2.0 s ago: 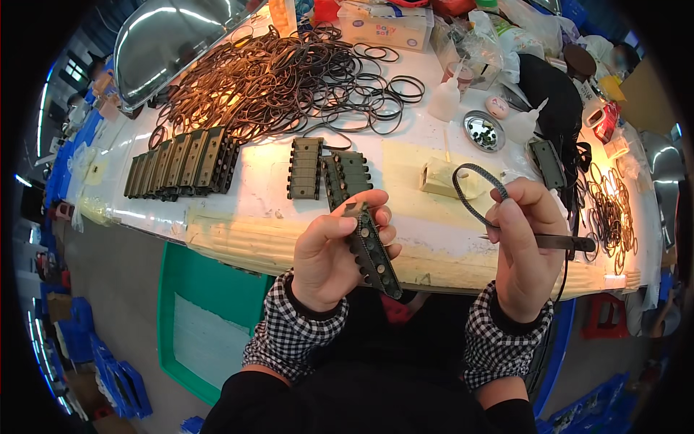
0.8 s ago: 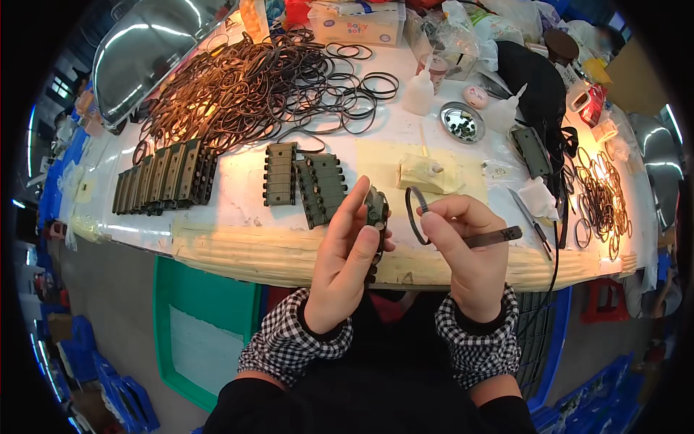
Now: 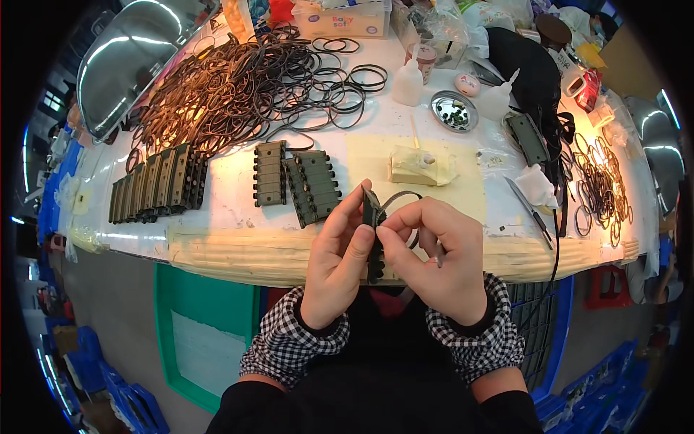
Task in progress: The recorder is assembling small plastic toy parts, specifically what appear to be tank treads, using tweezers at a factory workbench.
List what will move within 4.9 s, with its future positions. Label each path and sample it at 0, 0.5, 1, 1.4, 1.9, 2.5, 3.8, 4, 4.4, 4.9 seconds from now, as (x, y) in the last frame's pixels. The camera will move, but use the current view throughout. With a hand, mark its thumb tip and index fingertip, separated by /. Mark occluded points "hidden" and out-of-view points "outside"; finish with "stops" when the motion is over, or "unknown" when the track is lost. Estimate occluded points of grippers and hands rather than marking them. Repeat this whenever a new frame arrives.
green toy tank chassis: (373, 226) (369, 222) (373, 222) (372, 222) (372, 221) (386, 230) (367, 215) (371, 216) (375, 215) (385, 246)
black rubber track loop: (401, 210) (398, 209) (396, 208) (402, 213) (405, 220) (414, 214) (396, 189) (402, 195) (405, 197) (411, 237)
metal tweezers: (438, 254) (441, 252) (453, 236) (458, 227) (455, 216) (493, 227) (432, 249) (432, 243) (432, 233) (455, 237)
left hand: (365, 228)/(362, 185) (384, 241)/(353, 180) (389, 245)/(349, 179) (392, 244)/(349, 177) (391, 241)/(348, 179) (392, 242)/(377, 179) (388, 232)/(341, 173) (392, 235)/(346, 175) (392, 234)/(353, 174) (375, 224)/(399, 201)
right hand: (385, 237)/(393, 228) (389, 233)/(398, 226) (404, 227)/(410, 222) (406, 220)/(409, 214) (406, 225)/(414, 222) (430, 200)/(432, 186) (391, 218)/(401, 213) (397, 221)/(406, 215) (402, 232)/(413, 224) (409, 222)/(404, 204)

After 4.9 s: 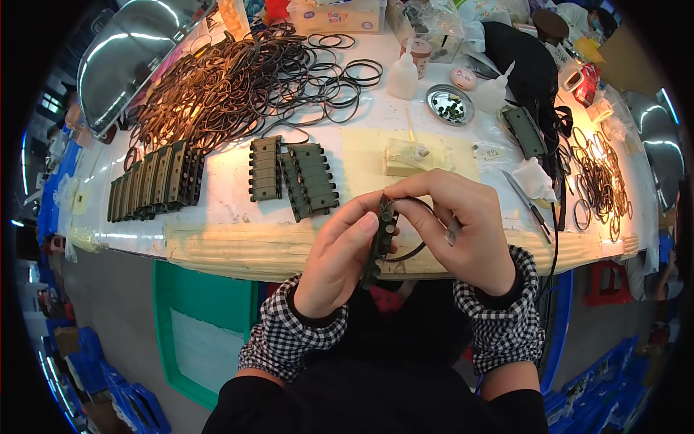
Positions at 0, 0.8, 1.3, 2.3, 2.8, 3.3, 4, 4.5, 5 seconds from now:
green toy tank chassis: (381, 239) (382, 242) (391, 224) (390, 232) (395, 242) (390, 250) stops
black rubber track loop: (406, 229) (408, 235) (407, 237) (407, 240) (407, 246) (409, 246) (402, 242) stops
metal tweezers: (450, 229) (450, 248) (452, 251) (447, 268) (448, 270) (456, 261) (438, 275) (456, 238) (444, 266)
left hand: (370, 217)/(394, 193) (376, 222)/(398, 204) (388, 230)/(403, 206) (400, 240)/(411, 212) (390, 231)/(409, 216) (389, 233)/(404, 204) (384, 223)/(396, 202) (378, 217)/(393, 203) (381, 220)/(390, 199)
right hand: (403, 214)/(398, 196) (407, 216)/(403, 203) (405, 217)/(406, 207) (421, 238)/(405, 215) (416, 237)/(406, 219) (408, 227)/(406, 214) (415, 235)/(398, 210) (410, 213)/(396, 198) (410, 223)/(398, 207)

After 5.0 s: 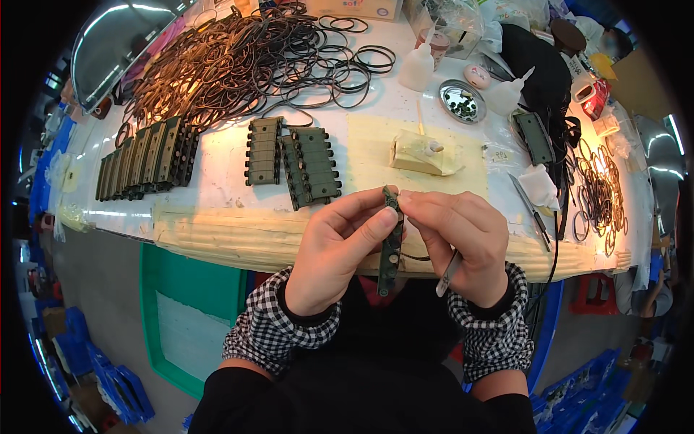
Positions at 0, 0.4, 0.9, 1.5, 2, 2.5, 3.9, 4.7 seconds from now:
green toy tank chassis: (390, 242) (395, 241) (399, 239) (387, 225) (385, 216) (364, 200) (377, 206) (377, 205)
black rubber track loop: (410, 239) (411, 240) (410, 233) (408, 214) (396, 214) (376, 194) (384, 204) (384, 205)
metal tweezers: (450, 269) (452, 273) (439, 271) (440, 286) (446, 293) (400, 284) (402, 305) (396, 300)
left hand: (387, 215)/(396, 193) (397, 225)/(379, 160) (400, 214)/(402, 190) (382, 192)/(385, 180) (377, 179)/(379, 165) (354, 162)/(360, 150) (370, 170)/(369, 154) (371, 172)/(372, 155)
right hand: (417, 220)/(407, 203) (422, 228)/(413, 206) (419, 227)/(413, 198) (428, 251)/(424, 234) (403, 266)/(405, 250) (398, 242)/(386, 221) (393, 260)/(392, 250) (401, 257)/(396, 245)

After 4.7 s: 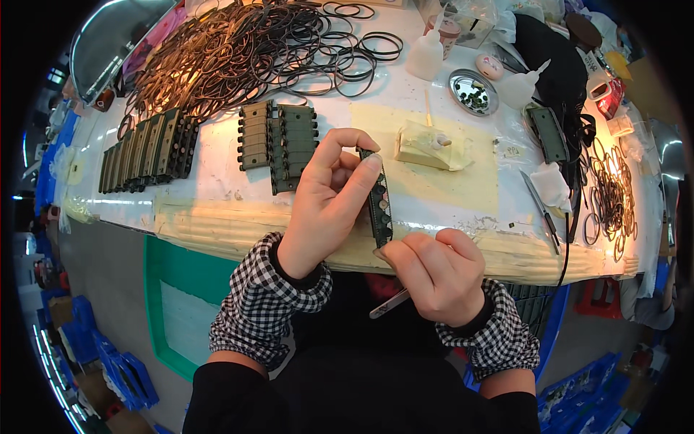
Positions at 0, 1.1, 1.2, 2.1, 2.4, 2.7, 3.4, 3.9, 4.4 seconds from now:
green toy tank chassis: (378, 201) (375, 201) (374, 201) (380, 202) (390, 209) (375, 198) (381, 206) (398, 232) (385, 230)
black rubber track loop: (385, 201) (380, 201) (379, 200) (386, 199) (393, 207) (380, 196) (388, 206) (402, 235) (385, 233)
metal tweezers: (395, 301) (437, 296) (439, 282) (438, 264) (449, 250) (444, 251) (436, 259) (479, 226) (460, 225)
left hand: (372, 165)/(374, 148) (365, 162)/(368, 147) (361, 161)/(364, 143) (358, 154)/(360, 137) (370, 170)/(369, 149) (355, 155)/(358, 137) (373, 172)/(374, 134) (407, 213)/(404, 167) (410, 242)/(398, 215)
right hand: (402, 256)/(397, 243) (402, 245)/(412, 236) (396, 255)/(407, 245) (393, 253)/(398, 242) (402, 237)/(402, 232) (401, 234)/(395, 237) (396, 251)/(395, 239) (431, 199)/(418, 175) (424, 220)/(419, 209)

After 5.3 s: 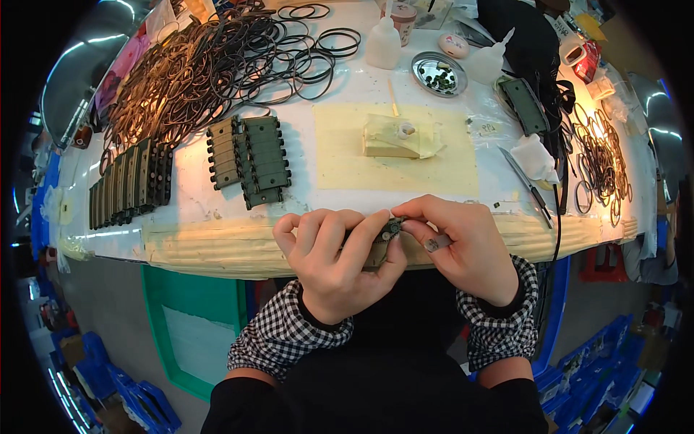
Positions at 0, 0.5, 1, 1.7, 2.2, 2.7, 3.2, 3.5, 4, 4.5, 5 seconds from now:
green toy tank chassis: (380, 237) (381, 240) (367, 224) stops
black rubber track loop: (386, 231) (387, 233) (369, 228) stops
metal tweezers: (437, 242) (436, 248) (477, 257) (449, 256) (445, 261) (447, 250) (454, 256) (458, 233) stops
left hand: (386, 241)/(383, 218) (385, 241)/(377, 223) (369, 231)/(358, 215) (380, 229)/(361, 212) (377, 231)/(361, 214) (380, 230)/(362, 213) (375, 234)/(371, 220) (373, 231)/(365, 219) (379, 229)/(364, 221) (377, 229)/(366, 221) (385, 228)/(362, 219)
right hand: (412, 226)/(404, 212) (412, 229)/(401, 217) (532, 250)/(435, 236) (402, 250)/(409, 225) (397, 248)/(402, 229) (402, 247)/(404, 223) (402, 266)/(404, 235) (406, 243)/(400, 220) (406, 248)/(402, 225) (404, 244)/(401, 221) (395, 241)/(397, 222)

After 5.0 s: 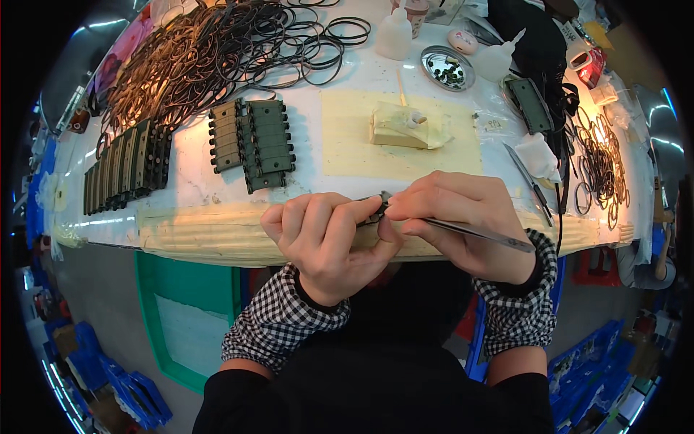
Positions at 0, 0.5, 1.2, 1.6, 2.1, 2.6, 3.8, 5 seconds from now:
green toy tank chassis: (371, 209) (367, 203) (365, 203) (366, 204) (366, 204) (367, 205) (364, 177) (364, 171)
black rubber track loop: (374, 217) (370, 211) (368, 211) (369, 211) (369, 211) (372, 213) (368, 186) (367, 179)
metal tweezers: (464, 229) (446, 258) (445, 256) (450, 246) (455, 235) (452, 259) (506, 199) (476, 157)
thin glue applicator stick: (420, 119) (420, 119) (420, 119) (420, 119) (420, 119) (420, 119) (420, 119) (402, 158)
left hand: (390, 219)/(367, 208) (379, 211)/(367, 202) (379, 214)/(365, 202) (375, 214)/(367, 203) (373, 216)/(367, 202) (377, 218)/(368, 206) (362, 196)/(364, 181) (359, 188)/(355, 172)
right hand: (403, 230)/(405, 211) (402, 235)/(410, 214) (392, 235)/(398, 213) (399, 229)/(403, 209) (404, 227)/(405, 203) (393, 242)/(397, 216) (455, 156)/(457, 140) (427, 130)/(426, 137)

